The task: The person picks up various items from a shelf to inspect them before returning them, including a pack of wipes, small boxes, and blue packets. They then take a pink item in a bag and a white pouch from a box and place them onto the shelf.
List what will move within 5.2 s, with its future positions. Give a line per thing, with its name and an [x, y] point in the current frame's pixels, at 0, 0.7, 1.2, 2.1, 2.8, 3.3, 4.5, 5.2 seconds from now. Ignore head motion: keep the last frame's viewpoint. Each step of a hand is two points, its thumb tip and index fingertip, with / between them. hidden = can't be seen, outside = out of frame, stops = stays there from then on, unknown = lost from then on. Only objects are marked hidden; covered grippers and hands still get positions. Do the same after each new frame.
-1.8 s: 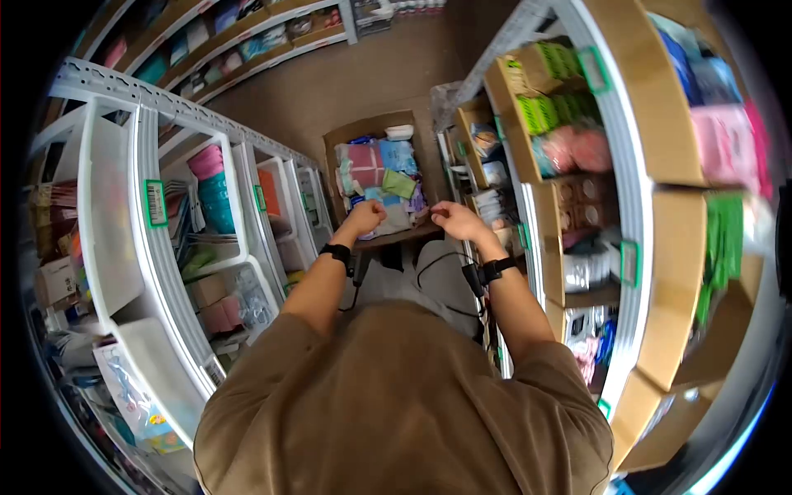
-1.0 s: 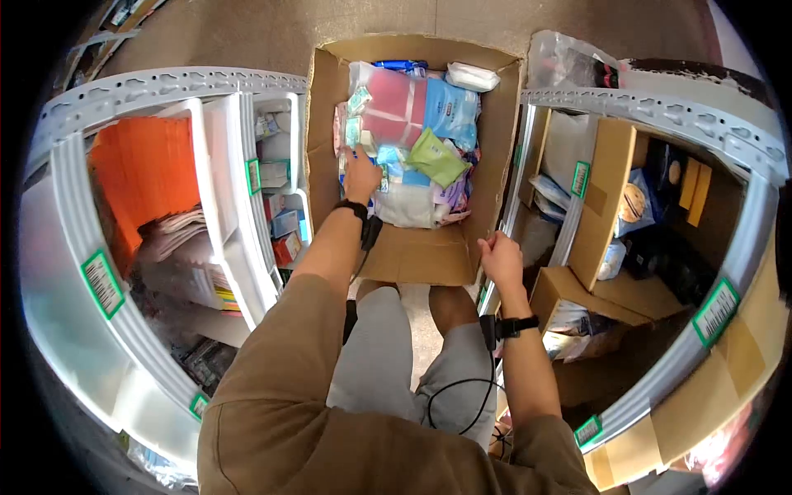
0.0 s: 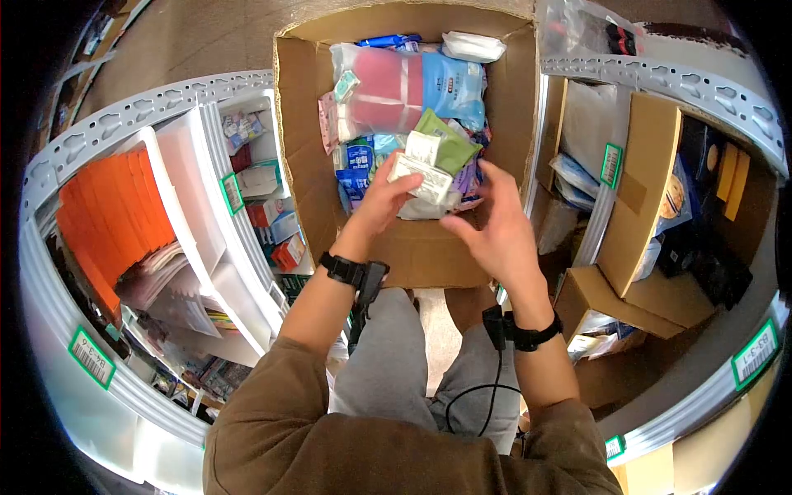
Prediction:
small teal and white tissue pack: [422, 148] [542, 188] [615, 312] hidden hidden hidden hidden outside
small teal and white tissue pack: [421, 179] [505, 194] [561, 316] hidden hidden hidden hidden outside
small teal and white tissue pack: [345, 85] [350, 77] [425, 146] hidden hidden hidden hidden outside
left hand: [416, 171]/[416, 149] [363, 82]/[342, 70] [440, 171]/[414, 116] unknown
right hand: [450, 213]/[482, 164] [521, 206]/[514, 166] [588, 343]/[584, 273] unknown

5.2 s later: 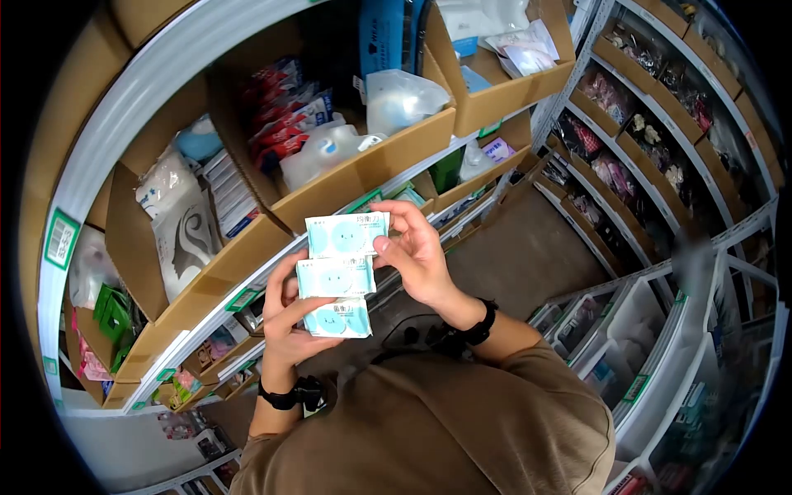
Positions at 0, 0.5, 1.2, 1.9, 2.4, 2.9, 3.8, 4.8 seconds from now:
small teal and white tissue pack: [348, 234] [398, 237] [381, 231] hidden hidden hidden hidden hidden
small teal and white tissue pack: [335, 277] [383, 273] [346, 295] [325, 308] [320, 305] [322, 274] hidden hidden
small teal and white tissue pack: [337, 318] [378, 312] [348, 330] [334, 341] [330, 336] [330, 309] [321, 300] hidden
left hand: [348, 322]/[332, 289] [379, 318]/[378, 285] [349, 337]/[342, 310] [336, 348]/[325, 320] [334, 345]/[320, 319] [335, 318]/[323, 292] [329, 311]/[315, 287] [299, 335]/[294, 326]
right hand: [376, 237]/[374, 204] [422, 239]/[417, 213] [394, 230]/[389, 215] [369, 210]/[362, 201] [368, 223]/[362, 215] [335, 271]/[324, 267] [367, 232]/[367, 214] [333, 234]/[335, 219]

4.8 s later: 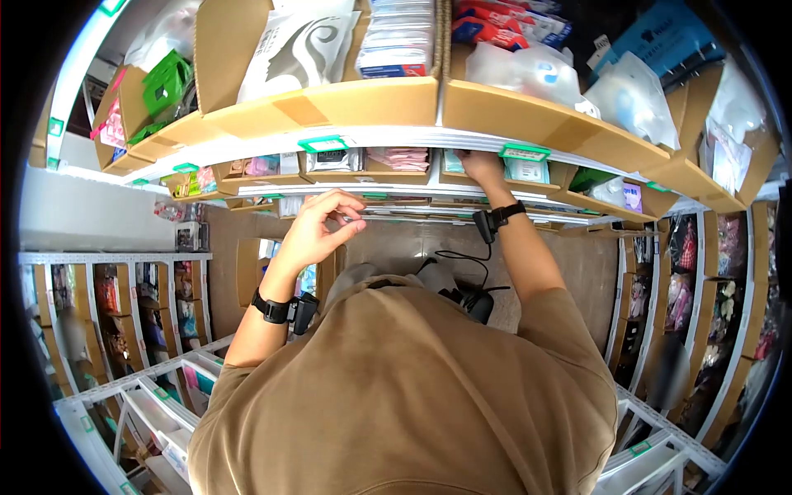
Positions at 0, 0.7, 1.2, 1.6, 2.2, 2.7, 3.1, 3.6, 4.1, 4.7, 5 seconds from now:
blue Deeyeo wipes packet: hidden hidden hidden hidden hidden [279, 284] [193, 275] [159, 277] [159, 281] [174, 254] [180, 225]
blue Deeyeo wipes packet: hidden hidden [324, 303] [324, 303] [317, 307] [278, 272] [203, 256] [164, 240] [159, 245] [166, 216] [201, 193]
left hand: [360, 222]/[362, 209] [204, 250]/[206, 249] [267, 308]/[269, 309] [304, 298]/[301, 302] [312, 292]/[308, 305] [274, 286]/[273, 285] [193, 274]/[185, 273] [144, 274]/[150, 268] [145, 273]/[149, 267] [155, 246]/[163, 233] [153, 206]/[165, 197]
right hand: [454, 143]/[464, 131] [281, 228]/[280, 225] [274, 257]/[277, 254] [301, 260]/[295, 253] [297, 250]/[299, 245] [267, 257]/[275, 250] [196, 255]/[197, 247] [157, 234]/[163, 235] [159, 260]/[157, 239] [170, 239]/[167, 213] [201, 222]/[202, 182]

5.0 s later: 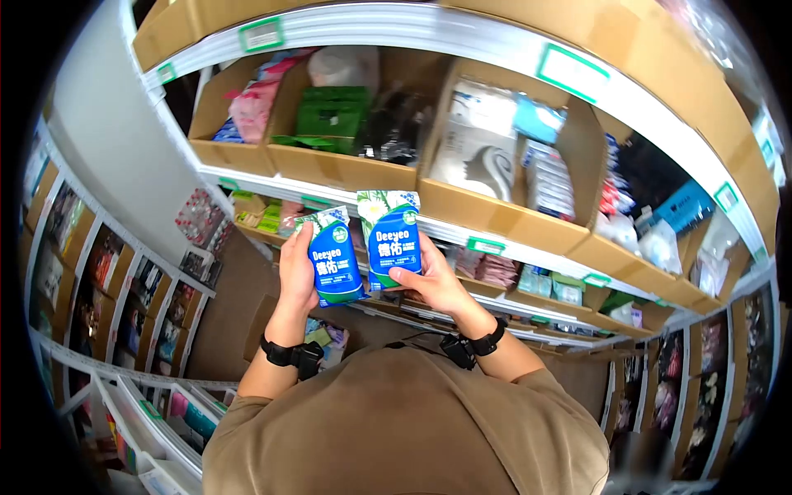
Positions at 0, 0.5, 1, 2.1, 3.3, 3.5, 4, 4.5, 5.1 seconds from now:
blue Deeyeo wipes packet: [332, 257] [452, 265] [539, 281] [553, 320] [519, 328] [526, 330] [523, 309] [509, 296] [553, 294]
blue Deeyeo wipes packet: [391, 240] [507, 266] [575, 296] [567, 334] [531, 328] [535, 333] [533, 300] hidden hidden
cardboard bin of wipes and tissues: [551, 288] [551, 288] [551, 288] [551, 288] [557, 307] [566, 308] [583, 311] stops
left hand: [307, 221]/[324, 221] [438, 223]/[452, 226] [541, 239]/[546, 250] [557, 292]/[555, 302] [524, 300]/[523, 310] [530, 305]/[528, 315] [522, 281]/[526, 288] [505, 268]/[509, 273] [533, 284]/[532, 284]
right hand: [392, 267]/[393, 231] [512, 293]/[510, 260] [578, 318]/[579, 289] [569, 349]/[575, 329] [547, 333]/[551, 326] [550, 337]/[554, 331] [530, 317]/[533, 302] [549, 261]/[554, 254] [557, 298]/[552, 294]

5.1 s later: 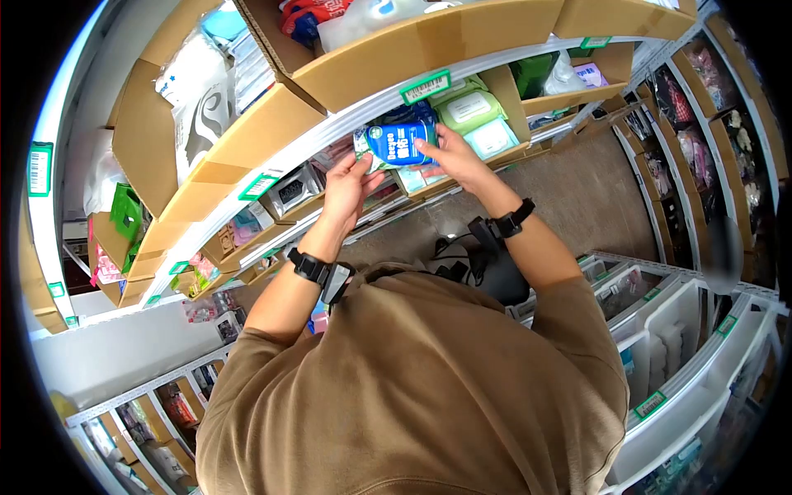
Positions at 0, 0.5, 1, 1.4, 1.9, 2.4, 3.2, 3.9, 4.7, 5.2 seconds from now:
blue Deeyeo wipes packet: [398, 142] [402, 131] [406, 128] [406, 128] hidden hidden hidden hidden hidden hidden
light green wipes pack: hidden hidden hidden hidden hidden hidden [299, 316] [326, 303] [198, 352] [192, 342]
cardboard bin of wipes and tissues: [455, 136] [455, 136] [455, 136] [452, 135] [437, 119] [442, 108] stops
left hand: [368, 152]/[374, 148] [352, 161]/[357, 155] [365, 181]/[372, 179] [364, 178]/[370, 178] [315, 205]/[320, 206] [250, 312]/[253, 309] [316, 332]/[320, 332] [326, 303]/[330, 306] [192, 382]/[191, 390] [183, 371]/[180, 362]
right hand: [416, 139]/[418, 134] [414, 127]/[425, 96] [445, 143]/[458, 148] [449, 168]/[462, 175] [423, 129]/[433, 145] [274, 280]/[283, 275] [316, 297]/[314, 288] [329, 283]/[328, 277] [179, 359]/[178, 350] [182, 365]/[171, 344]

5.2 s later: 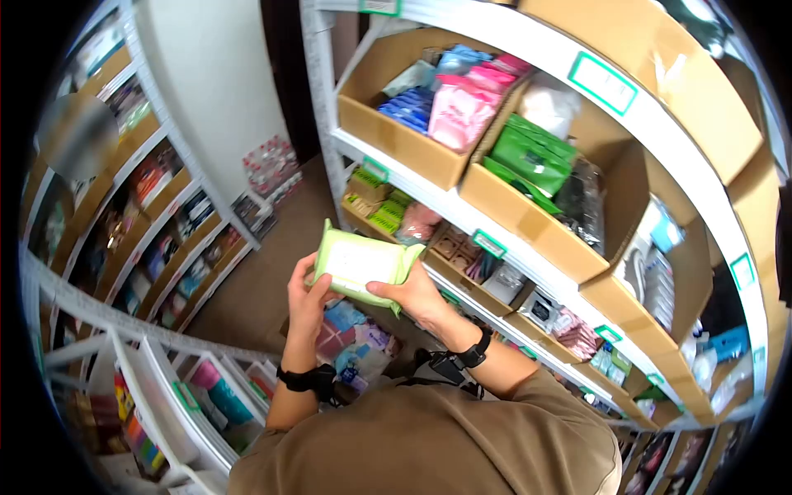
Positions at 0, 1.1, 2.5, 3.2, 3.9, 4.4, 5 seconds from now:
light green wipes pack: [364, 265] [433, 258] [514, 306] [600, 360] [612, 400] [600, 394] [599, 396]
left hand: [327, 270]/[324, 251] [418, 268]/[394, 245] [498, 279]/[494, 293] [616, 365]/[613, 344] [629, 402]/[624, 391] [617, 400]/[616, 384] [615, 404]/[614, 391]
right hand: [368, 284]/[377, 246] [437, 281]/[475, 232] [588, 315]/[562, 307] [649, 379]/[638, 367] [643, 413]/[638, 404] [629, 394]/[626, 386] [602, 402]/[605, 395]

